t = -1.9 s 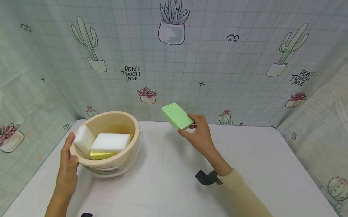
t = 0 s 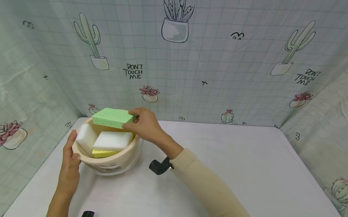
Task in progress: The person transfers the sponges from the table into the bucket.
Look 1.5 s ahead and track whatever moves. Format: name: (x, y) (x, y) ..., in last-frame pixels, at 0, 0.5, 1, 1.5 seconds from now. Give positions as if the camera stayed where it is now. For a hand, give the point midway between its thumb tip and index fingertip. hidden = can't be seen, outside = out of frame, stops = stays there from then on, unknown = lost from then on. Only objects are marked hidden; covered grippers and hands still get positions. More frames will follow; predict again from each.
green sponge: (114, 118) (111, 119) (111, 117) (116, 127)

